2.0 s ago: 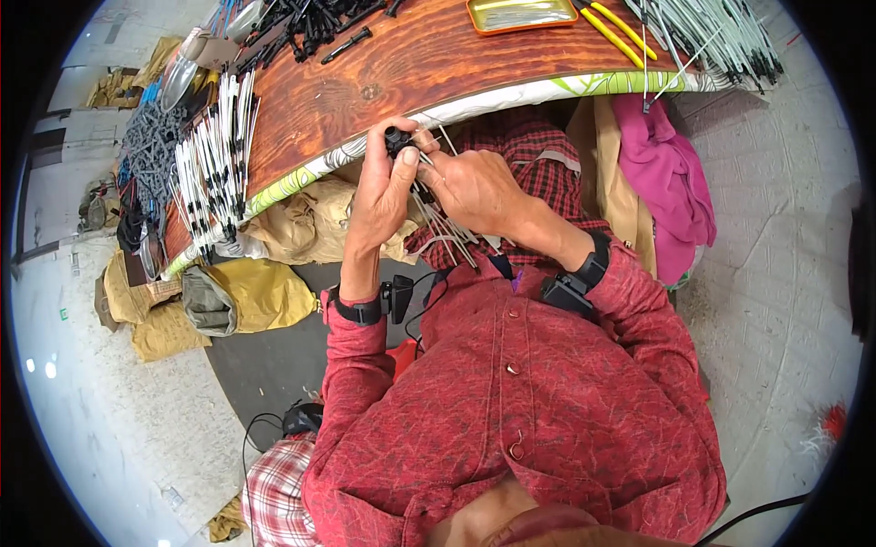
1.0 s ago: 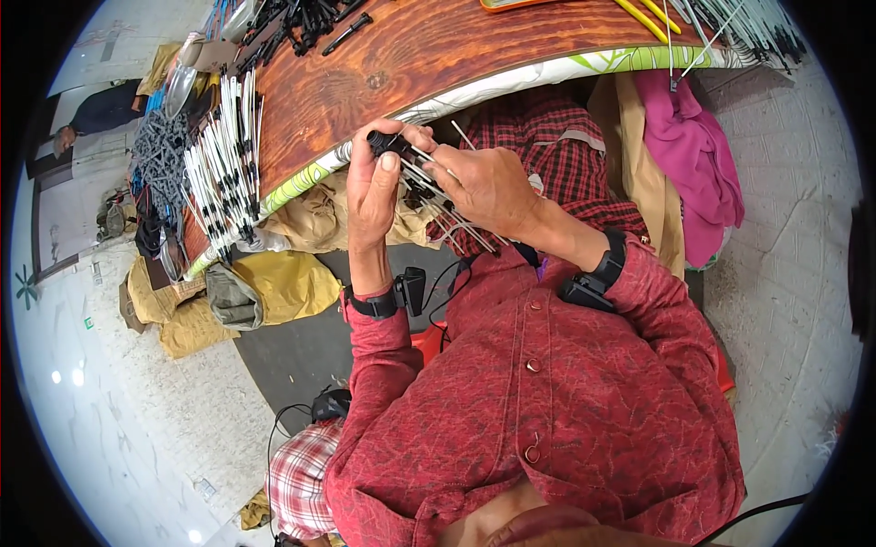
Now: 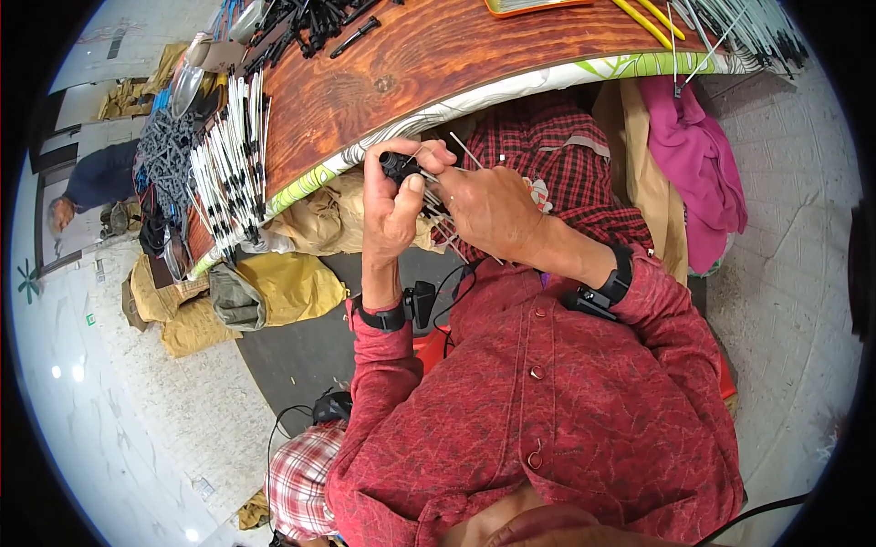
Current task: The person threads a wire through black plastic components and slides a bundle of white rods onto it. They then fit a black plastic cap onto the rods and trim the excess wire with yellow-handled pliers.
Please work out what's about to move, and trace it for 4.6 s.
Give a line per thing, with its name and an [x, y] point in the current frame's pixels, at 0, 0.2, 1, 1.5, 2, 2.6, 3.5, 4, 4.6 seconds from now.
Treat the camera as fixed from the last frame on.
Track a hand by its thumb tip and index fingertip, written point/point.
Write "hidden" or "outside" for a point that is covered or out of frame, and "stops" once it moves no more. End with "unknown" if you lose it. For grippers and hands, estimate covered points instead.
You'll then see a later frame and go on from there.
bundle of white rods wired to a black plastic cap: [430, 201] [430, 204] [426, 220] [430, 213] [469, 195] [491, 199] [478, 197] stops
yellow-handled pliers: [645, 15] [645, 15] [645, 15] [645, 15] [645, 15] [645, 15] [586, 34] [507, 131] [493, 130]
left hand: [425, 175]/[415, 145] [426, 174]/[415, 147] [425, 196]/[408, 164] [422, 191]/[407, 161] [458, 165]/[444, 138] [490, 157]/[480, 137] [476, 157]/[467, 137] [482, 160]/[470, 130] [480, 155]/[471, 126]
right hand: [445, 192]/[444, 180] [448, 196]/[449, 189] [442, 219]/[450, 212] [456, 196]/[457, 170] [465, 147]/[461, 130] [555, 52]/[557, 50] [605, 43]/[597, 63] [590, 123]/[563, 100] [579, 119]/[561, 90]

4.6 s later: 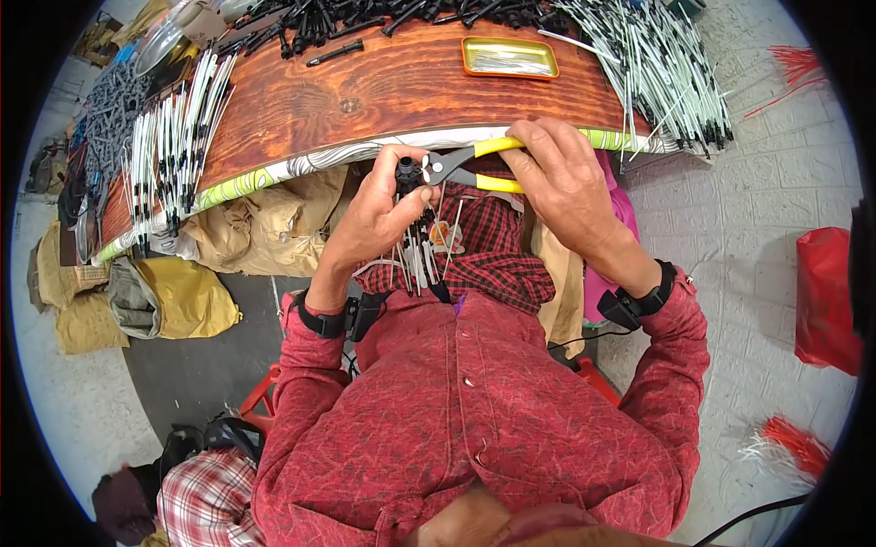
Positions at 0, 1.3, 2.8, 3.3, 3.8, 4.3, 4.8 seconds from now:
bundle of white rods wired to a black plastic cap: [416, 228] [421, 248] [424, 250] [395, 233] [388, 230] stops
yellow-handled pliers: [476, 164] [496, 222] [498, 228] [480, 181] [430, 157] [425, 162] [443, 141]
left hand: [427, 190]/[424, 163] [442, 220]/[451, 189] [427, 230]/[438, 186] [393, 215]/[388, 147] [389, 207]/[371, 171] [388, 205]/[367, 167] [385, 216]/[368, 167]
right hand: [520, 174]/[513, 147] [513, 239]/[531, 267] [519, 220]/[497, 276] [475, 235]/[472, 208] [414, 209]/[416, 172] [401, 219]/[403, 183] [402, 199]/[411, 162]

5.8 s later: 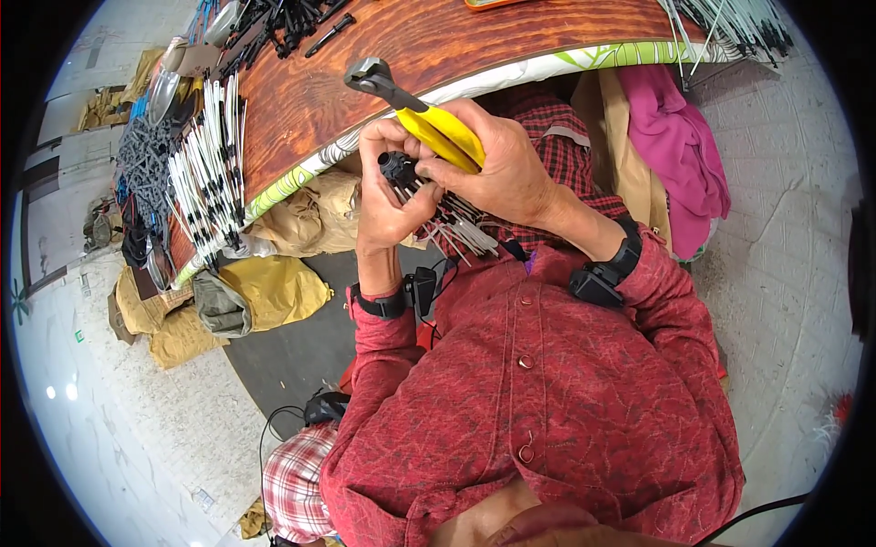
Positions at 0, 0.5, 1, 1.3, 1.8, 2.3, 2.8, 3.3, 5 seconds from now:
yellow-handled pliers: [415, 115] [436, 110] [491, 185] [492, 176] [487, 176] [492, 180] [494, 174] [495, 174] [512, 135]
left hand: [439, 184]/[401, 134] [434, 179]/[403, 136] [433, 186]/[397, 137] [443, 191]/[408, 132] [441, 194]/[418, 146] [448, 191]/[429, 145] [453, 193]/[430, 148] [452, 191]/[428, 148] [451, 176]/[422, 140]
right hand: [430, 165]/[431, 119] [442, 168]/[437, 125] [528, 199]/[502, 173] [543, 197]/[505, 172] [533, 185]/[500, 167] [539, 197]/[514, 189] [551, 196]/[514, 191] [535, 202]/[518, 187] [514, 178]/[495, 158]

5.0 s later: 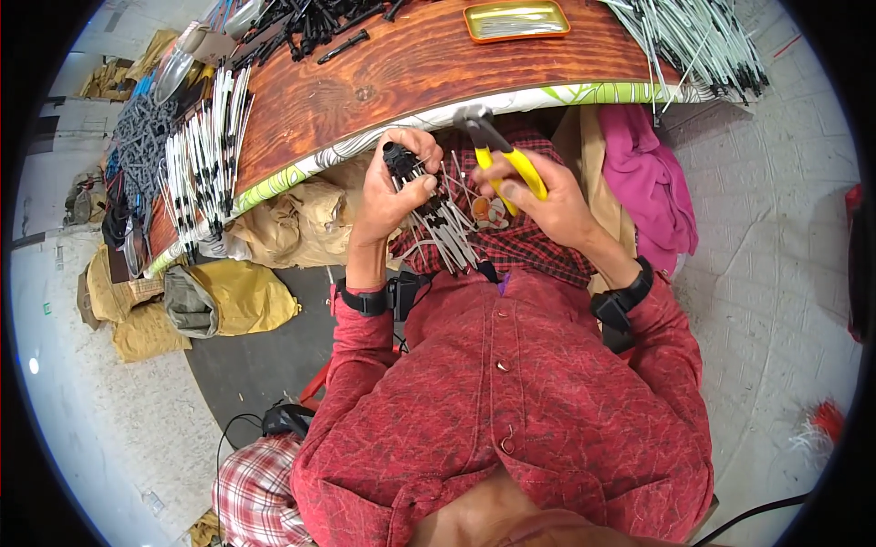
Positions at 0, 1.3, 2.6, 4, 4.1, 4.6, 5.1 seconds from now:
bundle of white rods wired to a black plastic cap: [430, 205] [443, 208] [446, 211] [440, 213] [439, 212] stops
yellow-handled pliers: [498, 155] [454, 120] [473, 108] [489, 156] [488, 165] [476, 202] [474, 192]
left hand: [440, 185]/[418, 150] [458, 181]/[443, 152] [463, 190]/[444, 150] [456, 189]/[436, 144] [454, 188]/[438, 146] [430, 196]/[436, 170] [425, 196]/[432, 171]
right hand: [497, 194]/[481, 174] [456, 159]/[475, 147] [463, 158]/[476, 140] [534, 166]/[529, 149] [527, 178]/[529, 160] [479, 230]/[494, 222] [490, 215]/[499, 199]

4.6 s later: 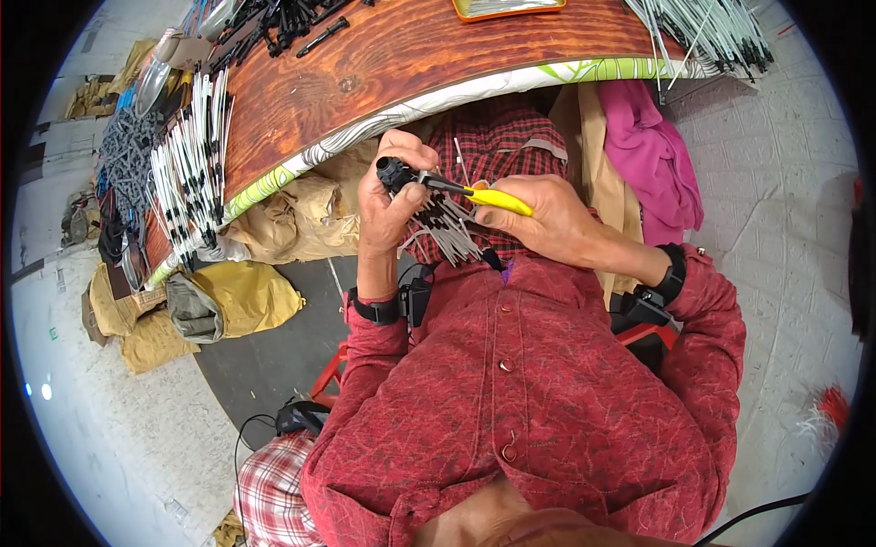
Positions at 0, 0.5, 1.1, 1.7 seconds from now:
left hand: [424, 193]/[429, 162] [419, 192]/[425, 164] [419, 197]/[425, 163] [435, 218]/[441, 171]
right hand: [479, 223]/[494, 213] [489, 207]/[498, 188] [493, 205]/[495, 183] [518, 237]/[521, 213]

